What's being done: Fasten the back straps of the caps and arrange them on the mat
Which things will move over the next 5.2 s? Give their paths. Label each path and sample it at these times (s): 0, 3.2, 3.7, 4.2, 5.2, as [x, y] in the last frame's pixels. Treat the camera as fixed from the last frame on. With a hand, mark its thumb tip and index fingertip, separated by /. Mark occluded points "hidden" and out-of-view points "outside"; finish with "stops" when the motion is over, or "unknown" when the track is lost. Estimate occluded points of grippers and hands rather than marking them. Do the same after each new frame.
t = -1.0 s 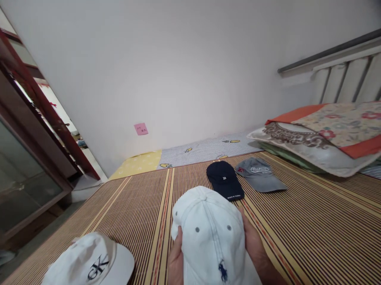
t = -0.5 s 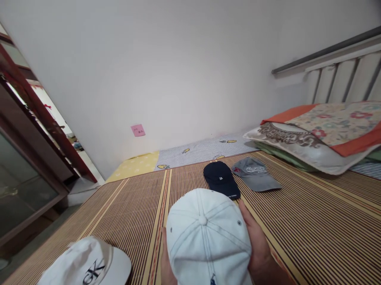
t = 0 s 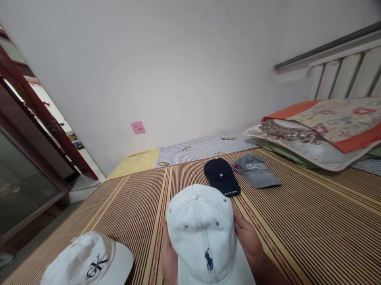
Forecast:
pale blue cap with navy polo logo: [204, 236] [199, 232] [227, 211] [226, 205] [188, 184]
right hand: [225, 202]/[204, 203] [219, 200]/[208, 201] [246, 188]/[242, 185] unknown

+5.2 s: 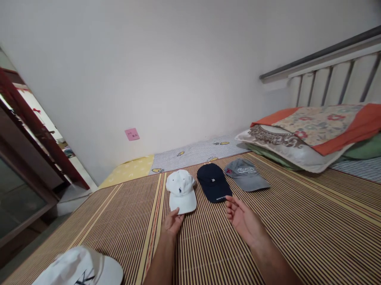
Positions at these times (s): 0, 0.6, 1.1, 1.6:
left hand: [180, 207]/[177, 199] [179, 213]/[180, 211] [174, 203]/[176, 203] [176, 208]/[177, 207]

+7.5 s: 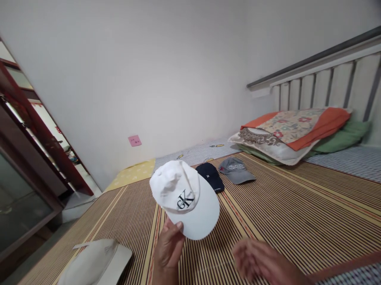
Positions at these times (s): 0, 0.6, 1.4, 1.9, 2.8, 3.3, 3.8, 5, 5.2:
white cap with black CK logo: [183, 198] [202, 212] [204, 210] [204, 215] [204, 215] [209, 224] stops
left hand: [181, 219]/[175, 199] [180, 210]/[184, 198] [180, 206]/[185, 204] [177, 210]/[178, 200] [183, 207]/[183, 202] [181, 208]/[180, 202] [181, 206]/[178, 204] [193, 211]/[192, 214] [194, 211]/[193, 212]
right hand: [239, 224]/[228, 236] [214, 191]/[207, 189] [218, 183]/[212, 184] [216, 183]/[212, 184] [218, 189]/[218, 190] [219, 191]/[218, 194] [217, 191]/[216, 191] [207, 209]/[211, 212] [206, 202]/[211, 209]

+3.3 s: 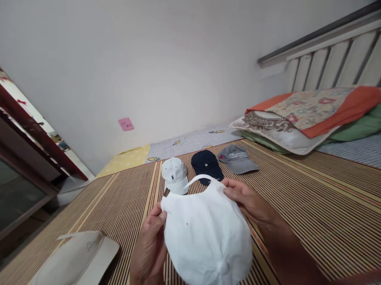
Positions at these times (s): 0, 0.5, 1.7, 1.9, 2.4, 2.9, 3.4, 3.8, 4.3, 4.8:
white cap with black CK logo: [206, 234] [203, 233] [203, 235] [203, 234] [203, 239] [201, 241] [202, 241] [200, 242] [196, 231] [209, 233]
left hand: [171, 211]/[170, 201] [169, 208]/[167, 204] [186, 213]/[184, 215] [187, 213]/[186, 213] [193, 225]/[191, 218] [192, 227]/[190, 228] [190, 226]/[189, 229] [182, 222]/[182, 224] [172, 212]/[171, 210] [190, 216]/[189, 220]
right hand: [221, 189]/[219, 192] [219, 190]/[217, 188] [205, 213]/[209, 216] [203, 204]/[209, 211] [204, 201]/[206, 209] [202, 201]/[204, 209] [203, 202]/[205, 209] [206, 216]/[202, 213] [213, 213]/[217, 215] [214, 201]/[216, 207]

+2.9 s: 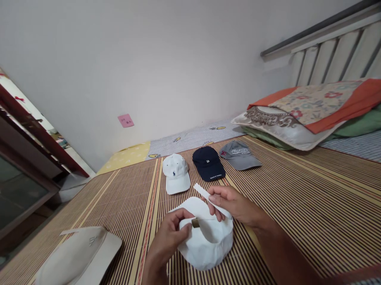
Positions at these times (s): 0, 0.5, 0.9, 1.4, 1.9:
white cap with black CK logo: [205, 237] [206, 237] [204, 237] [199, 227] [212, 228]
left hand: [195, 223]/[193, 224] [193, 221]/[191, 225] [185, 217]/[184, 220] [174, 208]/[173, 206] [193, 211]/[191, 215]
right hand: [205, 196]/[207, 204] [206, 197]/[208, 205] [210, 212]/[205, 208] [217, 208]/[220, 211] [217, 196]/[218, 202]

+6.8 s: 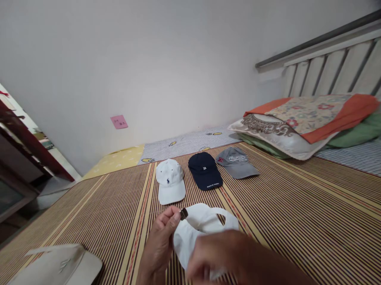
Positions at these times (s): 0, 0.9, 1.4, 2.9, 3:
white cap with black CK logo: [202, 230] [206, 251] [205, 252] [209, 257] [209, 257]
left hand: [181, 212]/[180, 218] [182, 216]/[182, 217] [184, 217]/[183, 221] [187, 222]/[188, 230] [187, 222]/[187, 231]
right hand: outside [204, 202]/[203, 198] [199, 206]/[194, 198] [200, 223]/[203, 227] [201, 225]/[204, 229]

